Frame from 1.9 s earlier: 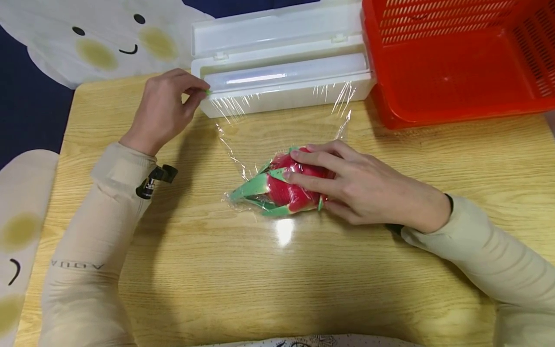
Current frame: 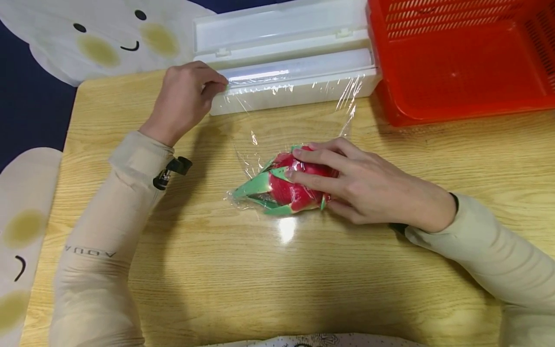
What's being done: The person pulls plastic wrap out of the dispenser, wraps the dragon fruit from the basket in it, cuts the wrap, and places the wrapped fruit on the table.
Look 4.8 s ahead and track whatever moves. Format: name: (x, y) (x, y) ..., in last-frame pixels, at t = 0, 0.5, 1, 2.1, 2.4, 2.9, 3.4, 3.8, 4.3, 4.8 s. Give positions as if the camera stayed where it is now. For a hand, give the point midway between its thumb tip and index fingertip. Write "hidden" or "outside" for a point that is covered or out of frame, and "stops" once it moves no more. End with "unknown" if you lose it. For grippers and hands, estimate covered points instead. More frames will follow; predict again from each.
left hand: (227, 84) (232, 84) (234, 83) (240, 82) (242, 81) (243, 81) (247, 80) (253, 79) (257, 79) (263, 78)

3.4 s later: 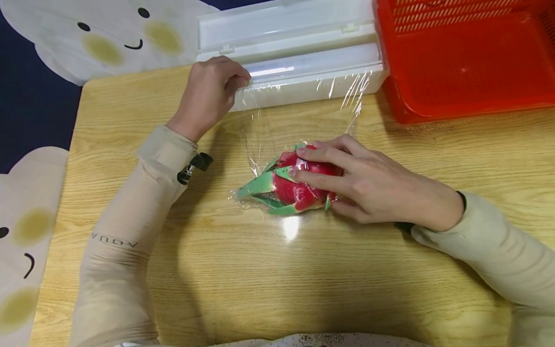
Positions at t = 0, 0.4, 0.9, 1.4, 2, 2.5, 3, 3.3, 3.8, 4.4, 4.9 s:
clear plastic wrap sheet: (299, 124) (302, 124) (302, 123) (304, 124) (306, 123) (306, 123) (307, 123) (307, 123) (309, 123) stops
left hand: (250, 78) (257, 77) (261, 77) (267, 76) (274, 74) (277, 74) (280, 74) (281, 74) (288, 74) (302, 71) (311, 71)

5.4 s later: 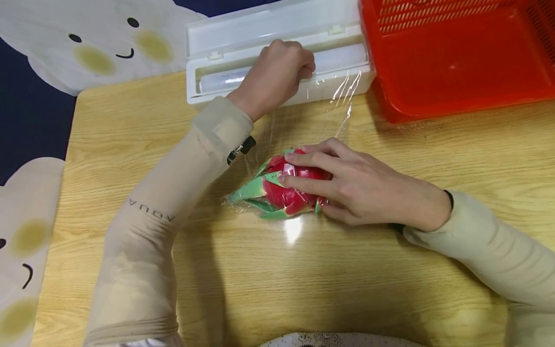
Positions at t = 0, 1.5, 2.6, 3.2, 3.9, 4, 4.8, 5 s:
clear plastic wrap sheet: (302, 125) (308, 126) (316, 126) (321, 126) stops
left hand: (312, 71) (335, 67) (353, 65) (357, 65) (364, 67) (362, 69) stops

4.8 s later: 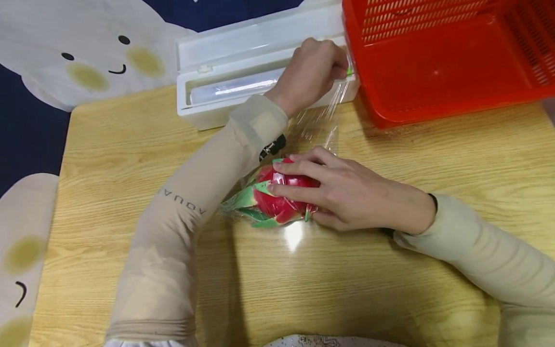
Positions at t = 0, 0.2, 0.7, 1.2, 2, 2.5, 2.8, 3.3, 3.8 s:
clear plastic wrap sheet: (310, 133) (309, 134) (310, 133) (312, 134) (311, 133) (302, 133) (289, 134) (282, 137) (280, 135)
left hand: (340, 75) (344, 75) (349, 76) (358, 76) (356, 79) (342, 62) (316, 64) (269, 83) (246, 103)

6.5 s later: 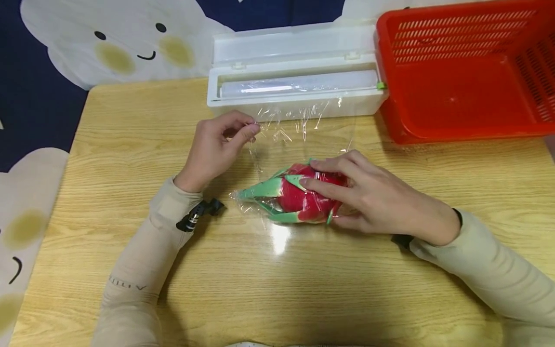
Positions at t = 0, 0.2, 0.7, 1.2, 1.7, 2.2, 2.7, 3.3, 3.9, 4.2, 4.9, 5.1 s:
clear plastic wrap sheet: (303, 146) (303, 146) (307, 147) (307, 148) (303, 149) (302, 151) (302, 153) (302, 159) (303, 167) (302, 169) (302, 174) (302, 174)
left hand: (261, 129) (263, 132) (269, 143) (267, 145) (259, 141) (256, 139) (251, 138) (262, 154) (268, 164) (268, 165) (262, 178) (260, 180)
right hand: (319, 202) (319, 200) (320, 201) (321, 199) (350, 133) (355, 125) (351, 133) (352, 140) (353, 145) (352, 147) (350, 150) (349, 151)

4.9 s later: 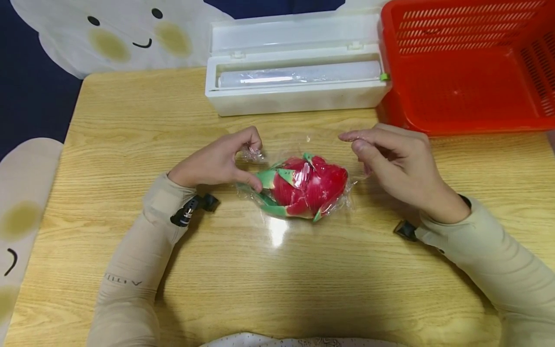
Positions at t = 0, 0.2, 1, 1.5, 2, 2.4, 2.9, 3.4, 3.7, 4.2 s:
red and green dragon fruit: (300, 187) (300, 187) (309, 180) (307, 181) (306, 182) (305, 180) (306, 177) (305, 174) stops
right hand: (352, 143) (351, 145) (355, 141) (348, 170) (335, 194) (330, 192) (327, 188) (316, 200) stops

